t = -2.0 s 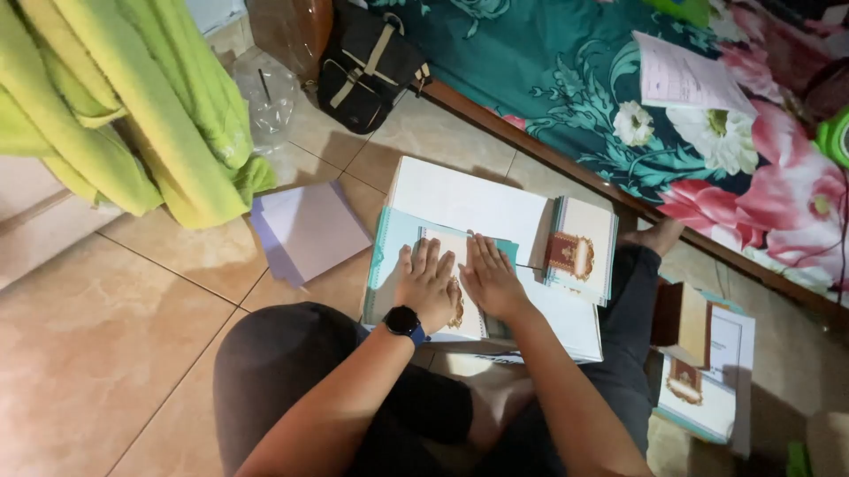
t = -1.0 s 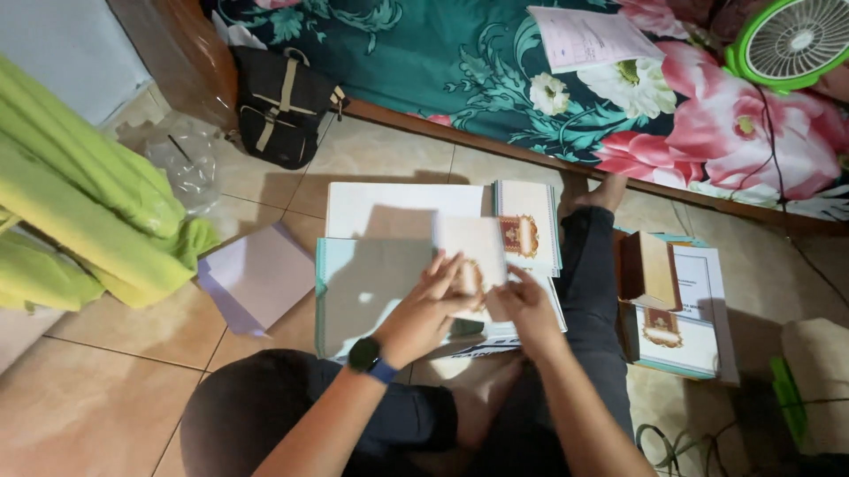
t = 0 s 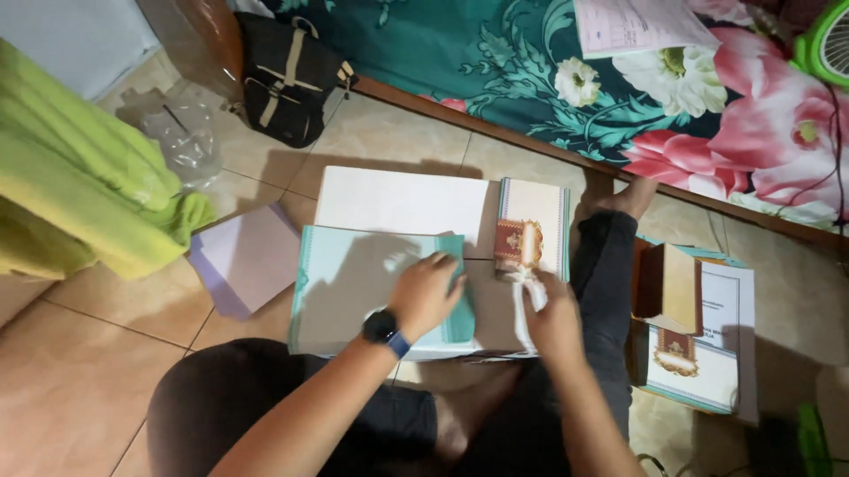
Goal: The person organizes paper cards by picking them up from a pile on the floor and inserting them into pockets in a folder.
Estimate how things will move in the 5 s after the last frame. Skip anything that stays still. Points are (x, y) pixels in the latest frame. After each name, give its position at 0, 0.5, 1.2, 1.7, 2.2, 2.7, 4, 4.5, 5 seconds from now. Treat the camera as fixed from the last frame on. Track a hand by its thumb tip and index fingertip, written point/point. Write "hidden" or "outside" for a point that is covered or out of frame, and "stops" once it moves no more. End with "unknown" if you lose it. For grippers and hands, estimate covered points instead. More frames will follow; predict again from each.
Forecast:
cream and teal card with gold ornament: (378, 291) (375, 284) (377, 285) (376, 279) (371, 283) (367, 283) (374, 290) (376, 284) (354, 280)
left hand: (458, 282)/(456, 274) (423, 290)/(427, 264) (422, 303)/(423, 289) (418, 312)/(423, 285) (420, 303)/(427, 283) (410, 287)/(417, 268) (412, 302)/(429, 292) (424, 313)/(425, 302) (394, 272)/(393, 261)
right hand: (523, 291)/(532, 273) (428, 316)/(425, 291) (434, 277)/(432, 246) (443, 316)/(459, 289) (431, 300)/(433, 293) (431, 306)/(443, 285) (442, 300)/(461, 291) (451, 311)/(456, 306) (406, 313)/(405, 292)

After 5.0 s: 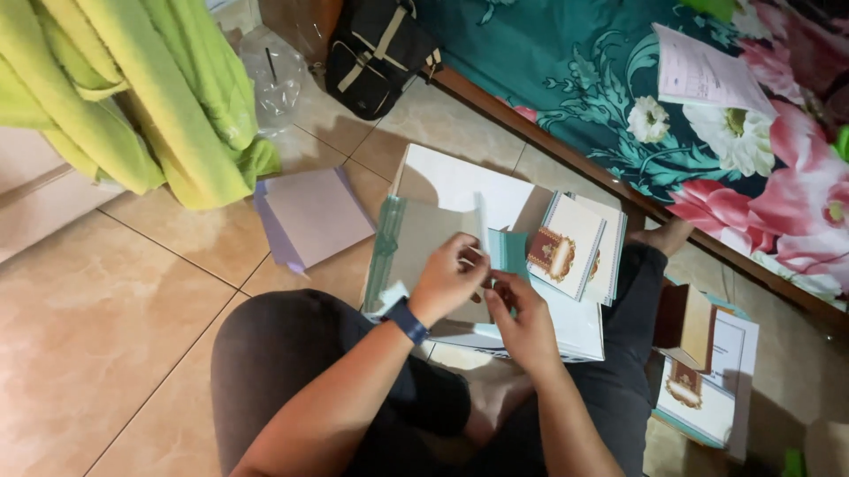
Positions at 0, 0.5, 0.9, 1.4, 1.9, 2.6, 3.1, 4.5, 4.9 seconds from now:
cream and teal card with gold ornament: (438, 254) (443, 261) (448, 263) (449, 265) (496, 241) (585, 249) (588, 239) (585, 247) (585, 247)
cream and teal card with gold ornament: hidden hidden hidden hidden (421, 266) (421, 266) (421, 266) (441, 268) (440, 268)
left hand: (485, 255)/(479, 245) (439, 250)/(437, 209) (449, 260)/(443, 231) (449, 259)/(441, 231) (485, 241)/(480, 200) (559, 234)/(550, 229) (584, 251)/(560, 225) (493, 319)/(501, 286) (494, 309)/(493, 287)
right hand: (490, 294)/(490, 275) (465, 314)/(465, 291) (455, 244)/(465, 215) (468, 301)/(487, 280) (509, 283)/(502, 272) (597, 275)/(619, 262) (599, 276)/(615, 253) (505, 324)/(502, 296) (495, 271)/(503, 244)

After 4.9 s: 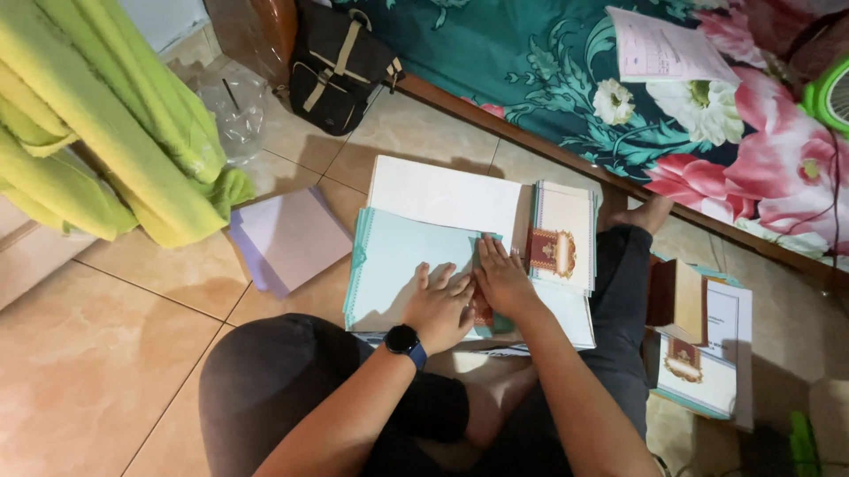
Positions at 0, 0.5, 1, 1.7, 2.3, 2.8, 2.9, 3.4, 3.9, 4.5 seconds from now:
cream and teal card with gold ornament: (422, 273) (421, 271) (420, 270) (424, 265) (423, 274) (420, 274) (419, 274) (514, 239) (560, 227) (538, 238)
left hand: (474, 308)/(473, 285) (484, 344)/(476, 303) (482, 302)/(484, 289) (417, 271)/(415, 290) (424, 280)/(420, 250) (434, 364)/(425, 284) (431, 328)/(423, 284) (512, 308)/(505, 262) (565, 248)/(533, 223) (478, 310)/(487, 286)
right hand: (474, 269)/(479, 241) (486, 318)/(500, 289) (490, 294)/(493, 273) (434, 320)/(438, 282) (430, 268)/(441, 238) (433, 347)/(441, 312) (440, 334)/(444, 313) (529, 285)/(538, 262) (569, 257)/(584, 245) (485, 313)/(514, 286)

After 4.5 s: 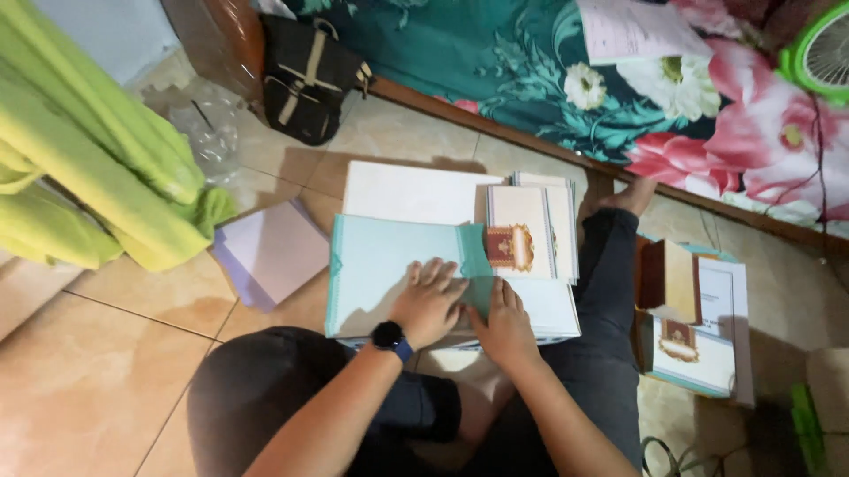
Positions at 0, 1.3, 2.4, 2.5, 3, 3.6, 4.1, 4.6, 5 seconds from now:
cream and teal card with gold ornament: (405, 274) (404, 272) (406, 275) (405, 273) (423, 259) (426, 273) (426, 276) (430, 267) (493, 252)
left hand: (459, 307)/(466, 283) (462, 302)/(452, 280) (444, 295)/(447, 262) (444, 300)/(447, 260) (422, 257)/(415, 260) (430, 288)/(423, 260) (430, 286)/(423, 257) (445, 311)/(446, 299) (494, 321)/(498, 290)
right hand: (467, 309)/(495, 281) (483, 313)/(490, 272) (472, 299)/(488, 292) (465, 295)/(477, 292) (439, 309)/(428, 285) (448, 313)/(445, 284) (449, 311)/(448, 274) (479, 292)/(481, 284) (532, 282)/(532, 266)

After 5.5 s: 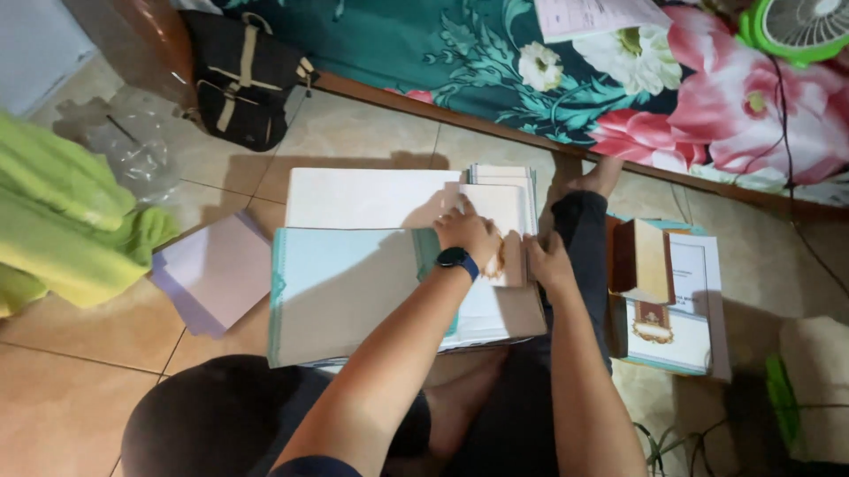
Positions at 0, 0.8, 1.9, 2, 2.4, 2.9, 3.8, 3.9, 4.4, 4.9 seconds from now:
stack of folded cream and teal cards: (507, 205) (432, 255) (412, 259) (416, 260) (414, 258) (416, 253) (412, 255) (411, 256) (389, 249) (366, 272)
left hand: (492, 224)/(461, 197) (423, 274)/(388, 209) (384, 270)/(370, 235) (386, 270)/(371, 234) (394, 285)/(374, 244) (391, 280)/(374, 248) (387, 282)/(367, 241) (384, 280)/(367, 245) (376, 267)/(367, 242) (347, 244)/(341, 231)
right hand: (526, 234)/(554, 233) (449, 269)/(457, 235) (437, 268)/(443, 231) (436, 270)/(449, 223) (425, 272)/(426, 232) (422, 279)/(426, 254) (414, 284)/(409, 267) (419, 283)/(415, 267) (400, 287)/(405, 259) (396, 303)/(397, 276)

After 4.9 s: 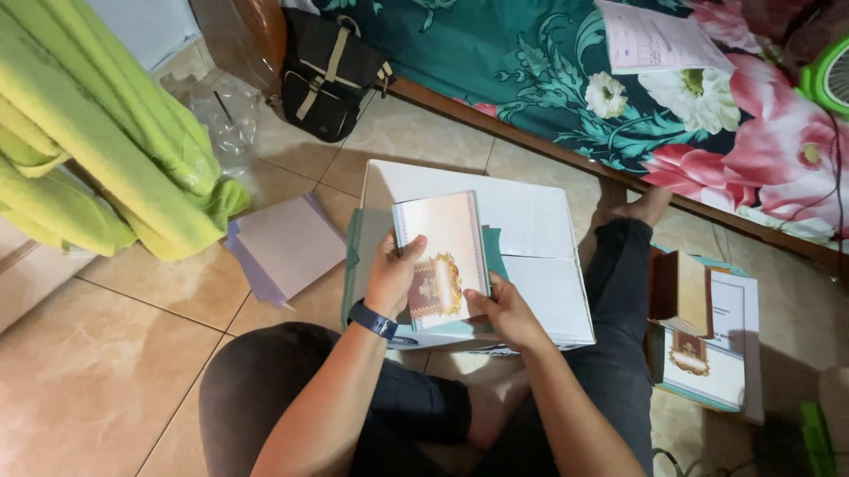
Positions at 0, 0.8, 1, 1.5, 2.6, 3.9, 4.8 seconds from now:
stack of folded cream and teal cards: (442, 260) (494, 251) (519, 265) (680, 345) (754, 430) (699, 369) (693, 368)
left hand: (431, 231)/(420, 220) (485, 279)/(466, 241) (510, 295)/(491, 257) (642, 302)/(615, 282) (733, 426)/(720, 404) (687, 383)/(658, 364) (684, 380)/(655, 364)
right hand: (463, 293)/(463, 269) (502, 296)/(503, 279) (545, 305)/(539, 335) (696, 396)/(701, 391) (787, 445)/(792, 433) (713, 391)/(714, 399) (732, 390)/(732, 390)

